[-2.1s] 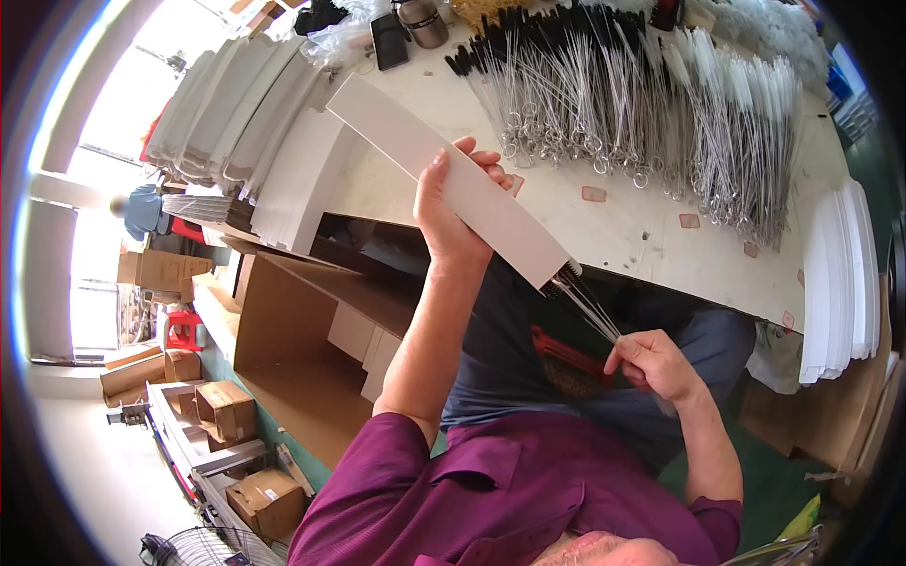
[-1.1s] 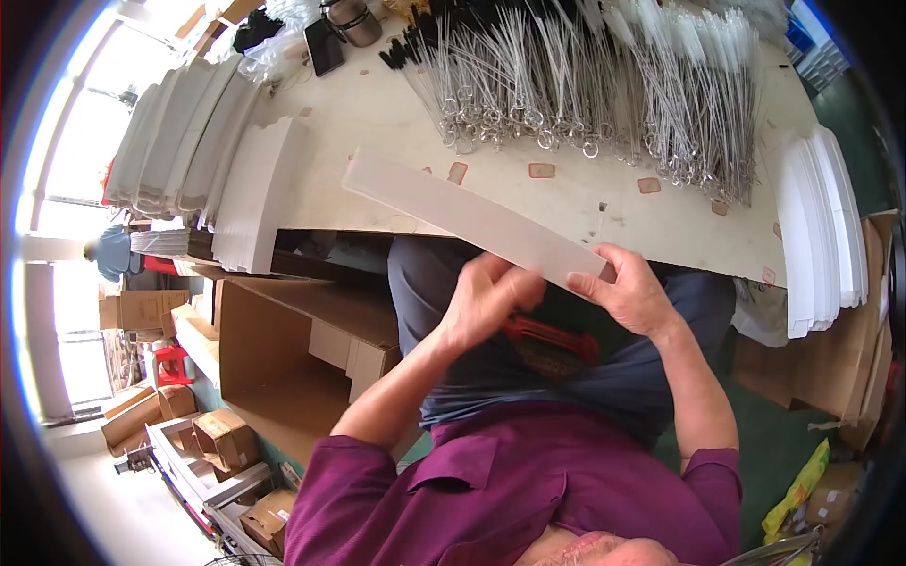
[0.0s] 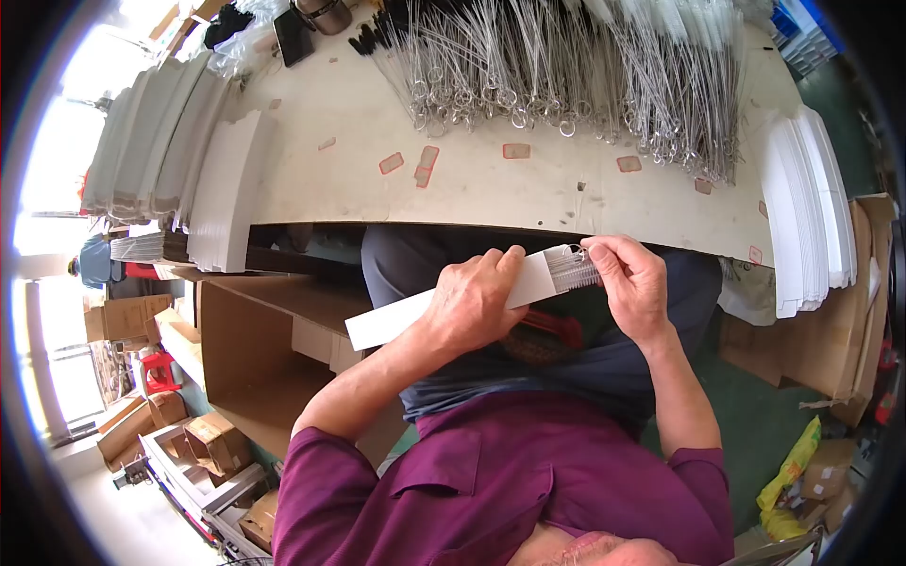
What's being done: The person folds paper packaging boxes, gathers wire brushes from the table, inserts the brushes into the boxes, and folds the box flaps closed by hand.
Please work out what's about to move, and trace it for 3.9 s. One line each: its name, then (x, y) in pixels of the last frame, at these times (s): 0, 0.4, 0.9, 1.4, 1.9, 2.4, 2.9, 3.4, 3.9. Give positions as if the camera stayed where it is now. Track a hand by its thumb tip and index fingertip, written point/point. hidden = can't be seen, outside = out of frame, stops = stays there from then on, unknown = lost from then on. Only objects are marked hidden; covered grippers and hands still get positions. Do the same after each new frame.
long white paper box: (453, 301) (456, 309) (463, 310) (516, 299) (520, 303) (523, 308) (497, 294) (440, 279) (328, 156)
left hand: (523, 301)/(520, 253) (537, 304)/(526, 249) (536, 311)/(531, 250) (537, 314)/(543, 264) (539, 316)/(533, 263) (541, 320)/(538, 268) (549, 289)/(539, 233) (509, 272)/(503, 216) (384, 140)/(369, 106)
right hand: (590, 248)/(586, 249) (554, 289)/(566, 240) (553, 298)/(555, 265) (568, 292)/(560, 265) (549, 289)/(548, 285) (560, 283)/(559, 291) (550, 270)/(557, 239) (532, 269)/(533, 232) (622, 340)/(619, 342)

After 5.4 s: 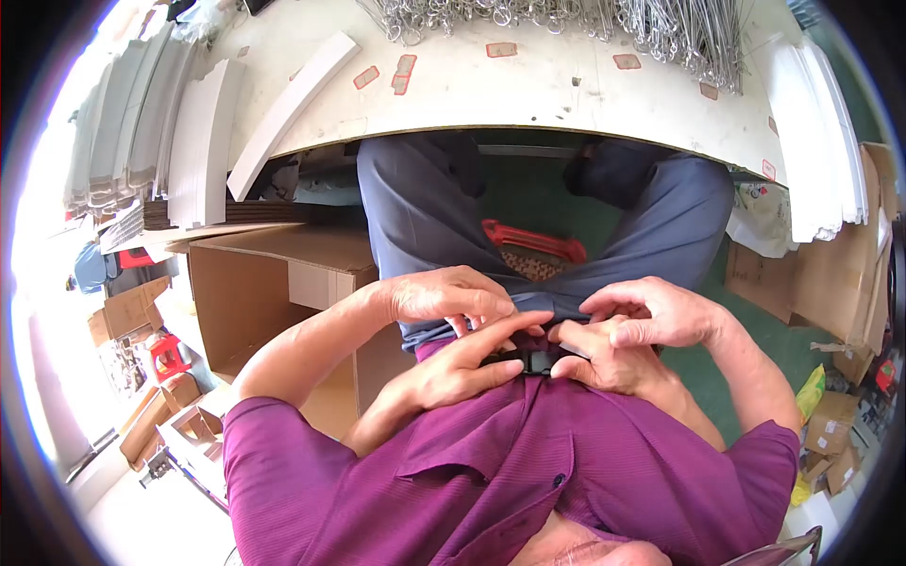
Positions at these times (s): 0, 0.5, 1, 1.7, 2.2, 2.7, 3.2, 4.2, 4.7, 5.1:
left hand: (511, 314)/(517, 327) (481, 356)/(481, 327) (445, 364)/(452, 357) (416, 396)/(427, 385) (421, 401)/(428, 392) (430, 405)/(430, 405) (420, 420)/(427, 413) (436, 430)/(432, 433) (432, 435)/(428, 437) (427, 432)/(422, 434)
right hand: (609, 352)/(586, 310) (606, 360)/(600, 318) (631, 363)/(634, 349) (636, 388)/(643, 385) (646, 383)/(647, 384) (651, 381)/(661, 382) (654, 387)/(654, 389) (655, 397)/(653, 393) (661, 414)/(661, 411) (660, 405)/(668, 393)

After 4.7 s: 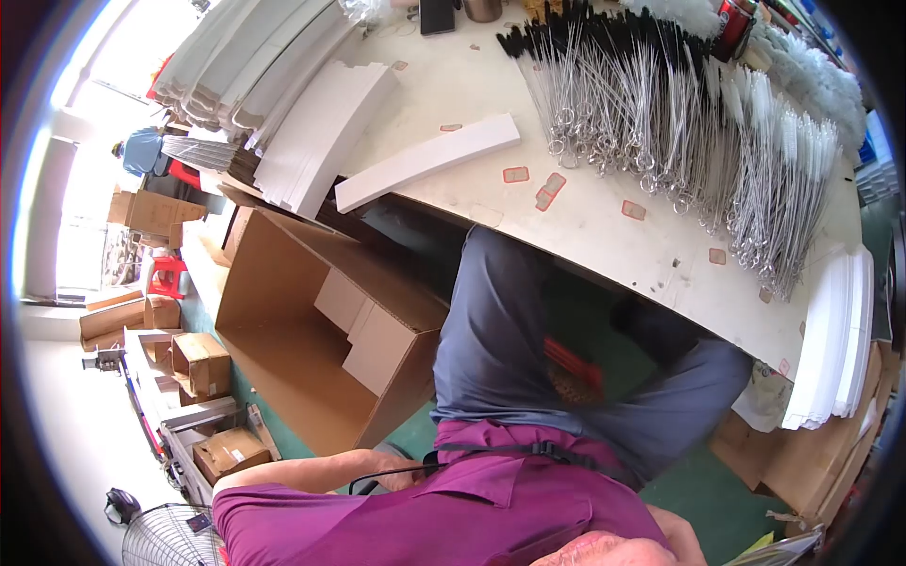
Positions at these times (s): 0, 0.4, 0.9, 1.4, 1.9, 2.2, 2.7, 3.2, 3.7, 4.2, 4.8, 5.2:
long white paper box: (426, 157) (426, 157) (426, 157) (426, 157) (426, 157) (426, 157) (426, 157) (426, 157) (425, 154) (417, 160) (359, 138) (344, 130)
left hand: (418, 492)/(412, 493) (415, 488)/(409, 488) (444, 445)/(442, 451) (501, 410)/(496, 409) (550, 429)/(555, 414) (564, 453)/(575, 433) (574, 463)/(586, 447) (581, 397)/(590, 377) (427, 179)/(403, 136) (415, 182)/(395, 161) (365, 157)/(351, 153) (340, 150)/(335, 138)
right hand: (616, 537)/(616, 535) (623, 530)/(632, 522) (620, 525)/(624, 521) (621, 516)/(627, 515) (614, 512)/(620, 509) (610, 509)/(611, 507) (608, 505)/(608, 504) (682, 424)/(692, 416) (690, 325)/(691, 324) (678, 289)/(679, 291) stops

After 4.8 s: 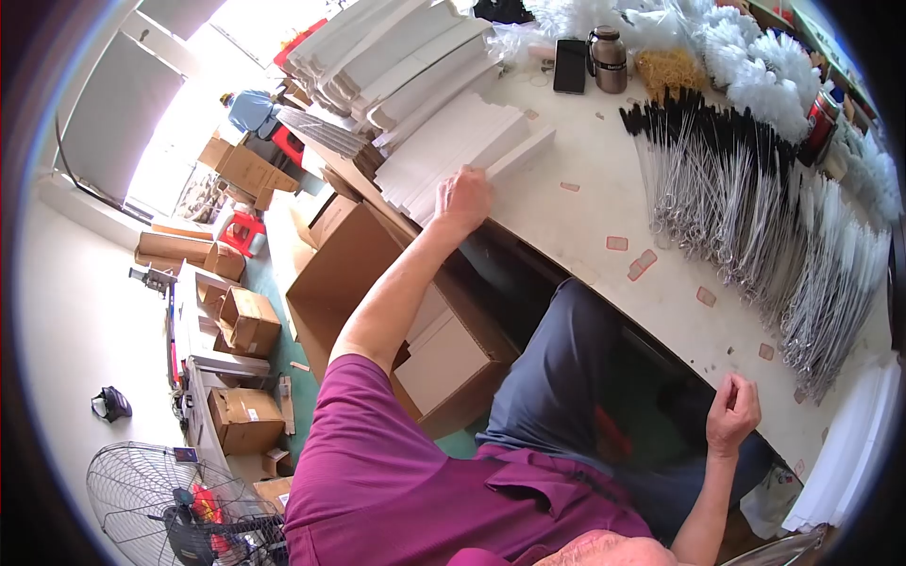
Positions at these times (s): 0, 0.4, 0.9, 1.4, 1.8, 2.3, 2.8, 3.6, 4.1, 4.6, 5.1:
long white paper box: (491, 173) (478, 160) (515, 179) stops
long white paper box: hidden hidden hidden (839, 441) (840, 442) hidden (708, 361) (670, 339) (670, 352) (669, 354) (669, 367)
left hand: (491, 191)/(479, 184) (468, 177)/(465, 165) (555, 214)/(558, 183) (632, 267)/(632, 248) (632, 267)/(633, 248) (631, 267)/(633, 248) (711, 407)/(753, 366) (693, 382)/(729, 357) (692, 394)/(727, 371) (691, 400)/(725, 374) (698, 411)/(724, 384)
right hand: (732, 375)/(732, 378) (729, 377)/(730, 379) (775, 414)/(781, 412) (793, 504)/(818, 500) (795, 506)/(818, 503) unknown

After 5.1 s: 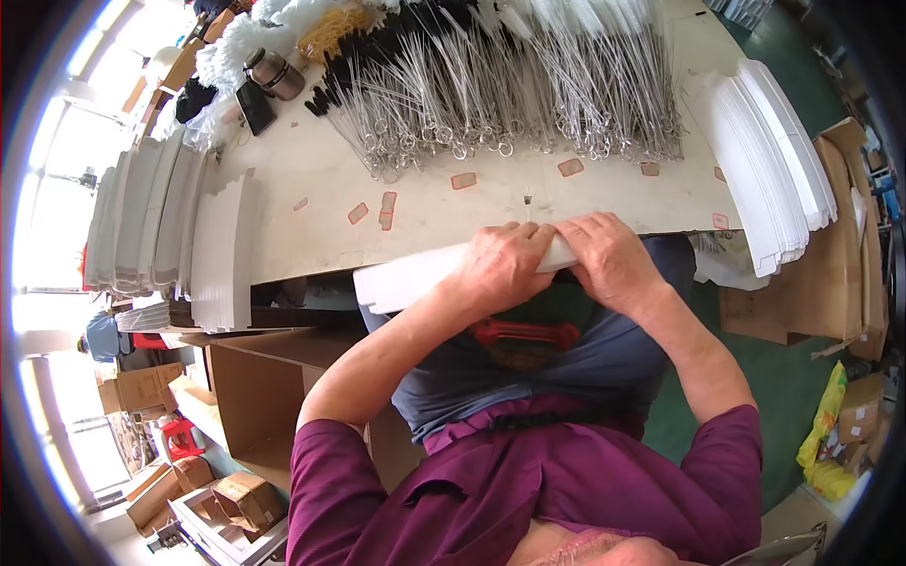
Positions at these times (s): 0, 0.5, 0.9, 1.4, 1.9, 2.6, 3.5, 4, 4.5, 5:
long white paper box: (478, 266) (497, 257) (505, 240) (506, 202) (512, 220) (519, 246) (486, 313) (470, 354) (466, 365) (452, 349)
left hand: (541, 276)/(544, 234) (518, 286)/(513, 231) (516, 271)/(509, 214) (498, 228)/(490, 185) (519, 272)/(494, 198) (459, 280)/(446, 230) (516, 321)/(509, 260) (522, 326)/(527, 277) (522, 324)/(513, 271) (515, 327)/(512, 281)
right hand: (572, 263)/(562, 224) (562, 278)/(567, 223) (566, 262)/(567, 216) (571, 219)/(558, 182) (526, 259)/(524, 197) (603, 247)/(599, 213) (550, 290)/(556, 268) (535, 306)/(533, 305) (529, 306)/(529, 284) (532, 289)/(537, 297)

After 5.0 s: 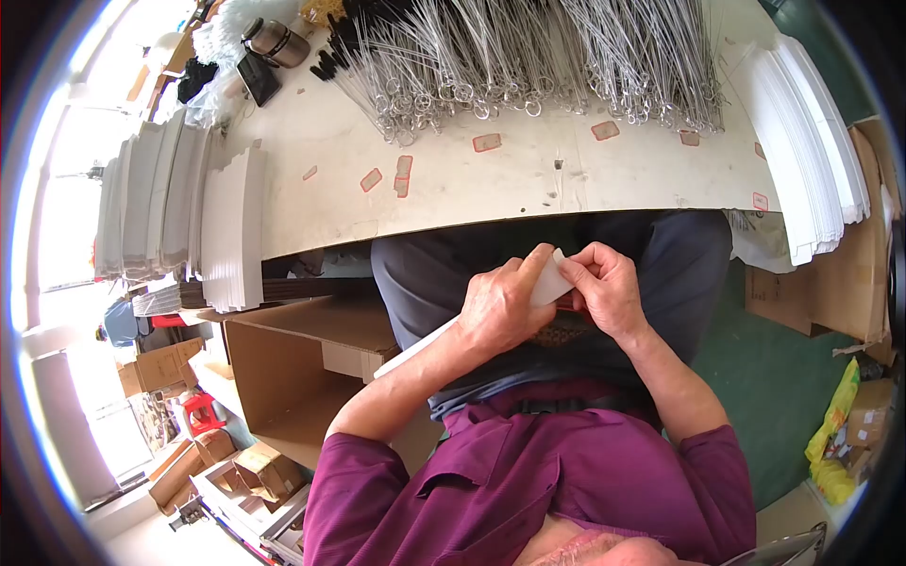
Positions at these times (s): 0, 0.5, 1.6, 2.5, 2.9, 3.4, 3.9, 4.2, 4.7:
long white paper box: (474, 324) (472, 320) (470, 275) (379, 196) stops
bunch of wire brushes: hidden hidden hidden (341, 99) (335, 102) (313, 106) (242, 113) (215, 146) (280, 98)
left hand: (543, 303)/(541, 253) (542, 304)/(543, 252) (516, 279)/(501, 225) (393, 149)/(382, 139) (383, 146)/(382, 140) (350, 147)/(350, 143) (201, 142)/(207, 132) (159, 184)/(166, 176) (229, 228)/(236, 232)
right hand: (562, 263)/(567, 272) (564, 267)/(568, 276) (570, 231)/(570, 202) (570, 174)/(570, 171) (568, 175)/(569, 171) (510, 152)/(507, 143) (377, 144)/(372, 111) (339, 169)/(347, 127) (304, 108)/(311, 87)

